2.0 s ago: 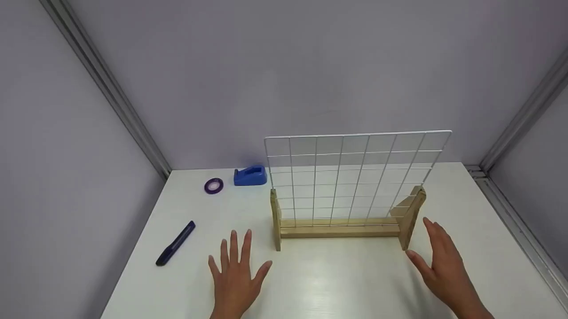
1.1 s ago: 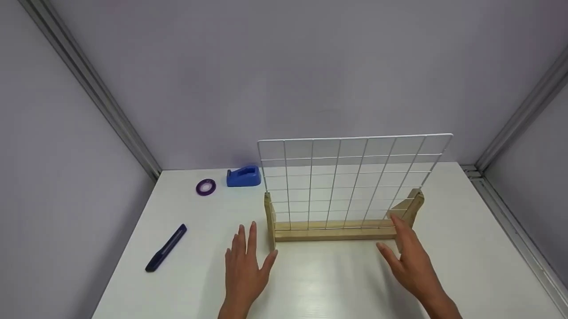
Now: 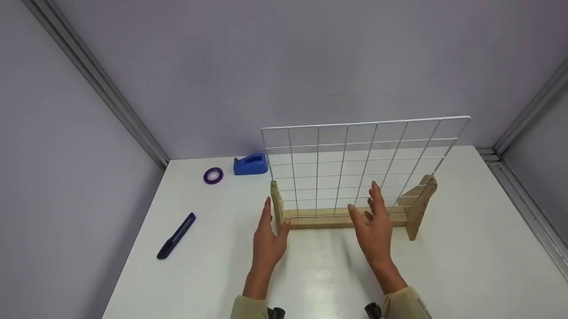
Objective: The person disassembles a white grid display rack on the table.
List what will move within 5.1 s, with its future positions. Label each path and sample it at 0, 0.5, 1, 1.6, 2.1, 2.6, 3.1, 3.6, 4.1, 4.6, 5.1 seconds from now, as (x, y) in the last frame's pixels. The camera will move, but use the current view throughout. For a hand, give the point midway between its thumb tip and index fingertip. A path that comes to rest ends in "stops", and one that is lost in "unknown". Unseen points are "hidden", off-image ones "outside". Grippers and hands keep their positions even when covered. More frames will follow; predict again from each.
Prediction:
white wire grid panel: (352, 175) (352, 175) (352, 175) (351, 175) (352, 175) (351, 175) (351, 174) (353, 168) (353, 162) (353, 159) (354, 152)
right hand: (361, 194) (350, 187) (347, 183) (347, 183) (347, 182) (349, 182) (348, 182) (350, 177) (350, 173) (350, 169) (350, 164)

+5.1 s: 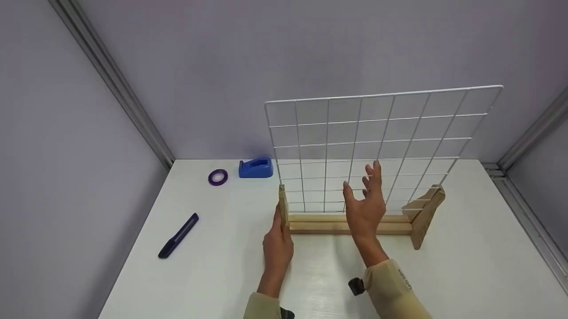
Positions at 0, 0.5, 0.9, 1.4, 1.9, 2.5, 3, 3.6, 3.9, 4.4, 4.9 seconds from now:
white wire grid panel: (365, 160) (367, 152) (372, 145) (374, 135) (380, 127) (384, 120) (390, 122) (386, 136) (387, 139) (385, 142) (385, 145)
left hand: (283, 211) (284, 211) (284, 212) (284, 212) (284, 212) (284, 211) (283, 201) (288, 191) stops
right hand: (359, 172) (362, 165) (365, 159) (367, 150) (370, 145) (374, 138) (382, 139) (384, 150) (383, 154) (385, 156) (385, 158)

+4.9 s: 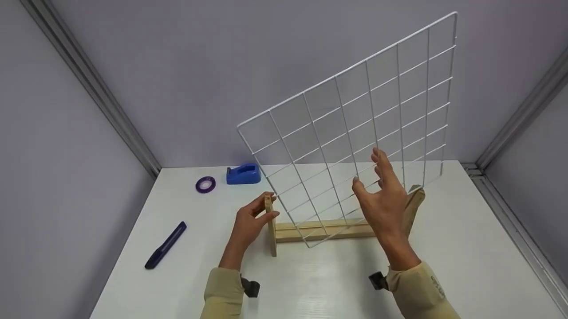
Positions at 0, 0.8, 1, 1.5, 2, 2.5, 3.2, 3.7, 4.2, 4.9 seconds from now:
white wire grid panel: (365, 150) (371, 154) (369, 153) (372, 157) (371, 168) (370, 181) (372, 194) (371, 202) (371, 213) (372, 227)
wooden rack stand: (337, 229) (337, 232) (336, 232) (334, 228) (329, 224) (323, 221) (322, 219) (319, 217) (315, 214) (314, 212)
left hand: (276, 200) (276, 205) (275, 206) (273, 208) (269, 210) (265, 213) (264, 215) stops
right hand: (365, 163) (373, 166) (373, 166) (376, 169) (378, 178) (378, 187) (381, 199) (382, 205) (383, 212) (384, 224)

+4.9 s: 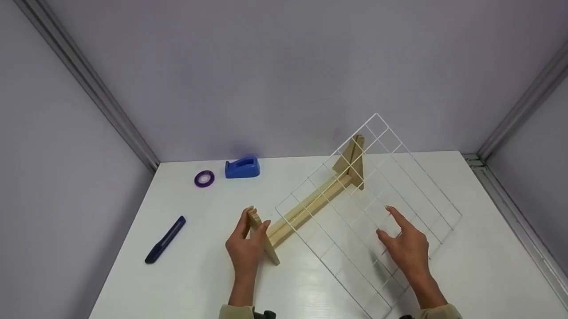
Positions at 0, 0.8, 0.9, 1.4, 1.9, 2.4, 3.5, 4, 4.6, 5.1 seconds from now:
white wire grid panel: (371, 220) (371, 229) (370, 230) (372, 235) (371, 238) (371, 241) (371, 246) (371, 248) stops
wooden rack stand: (312, 206) (310, 203) (309, 203) (309, 203) (306, 202) (304, 202) stops
left hand: (259, 212) (257, 213) (256, 214) (256, 214) (254, 215) (251, 216) stops
right hand: (383, 217) (382, 226) (381, 226) (383, 231) (383, 234) (383, 237) (385, 241) (384, 241) (383, 244) (381, 245)

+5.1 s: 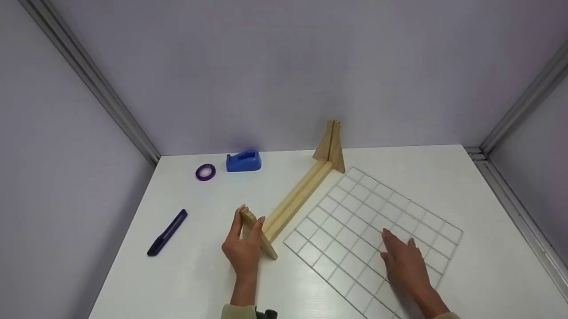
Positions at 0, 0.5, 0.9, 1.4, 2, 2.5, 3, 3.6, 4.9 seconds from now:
white wire grid panel: (370, 243) (370, 242) (370, 242) (370, 242) (373, 242) (376, 240) (375, 238) hidden (380, 230)
wooden rack stand: (302, 195) (300, 196) (300, 195) (300, 195) (300, 196) (300, 196) (298, 197) (295, 199) (288, 203)
left hand: (251, 212) (253, 218) (257, 219) (260, 224) (260, 227) (262, 229) (261, 230) (263, 235) (265, 246)
right hand: (383, 239) (379, 237) (375, 231) (365, 242) (369, 243) (375, 242) (375, 241) unknown

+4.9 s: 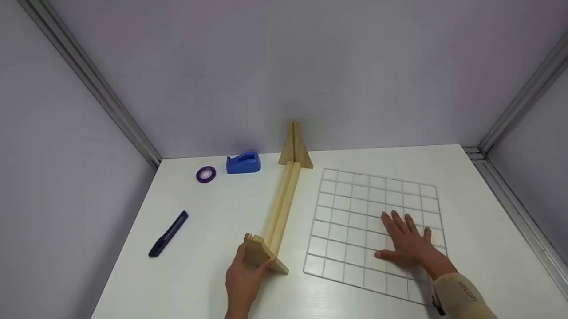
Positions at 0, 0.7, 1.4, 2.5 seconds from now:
left hand: (262, 246) (266, 244) (270, 249) (279, 263)
right hand: (377, 230) (364, 232) (362, 241) (366, 237)

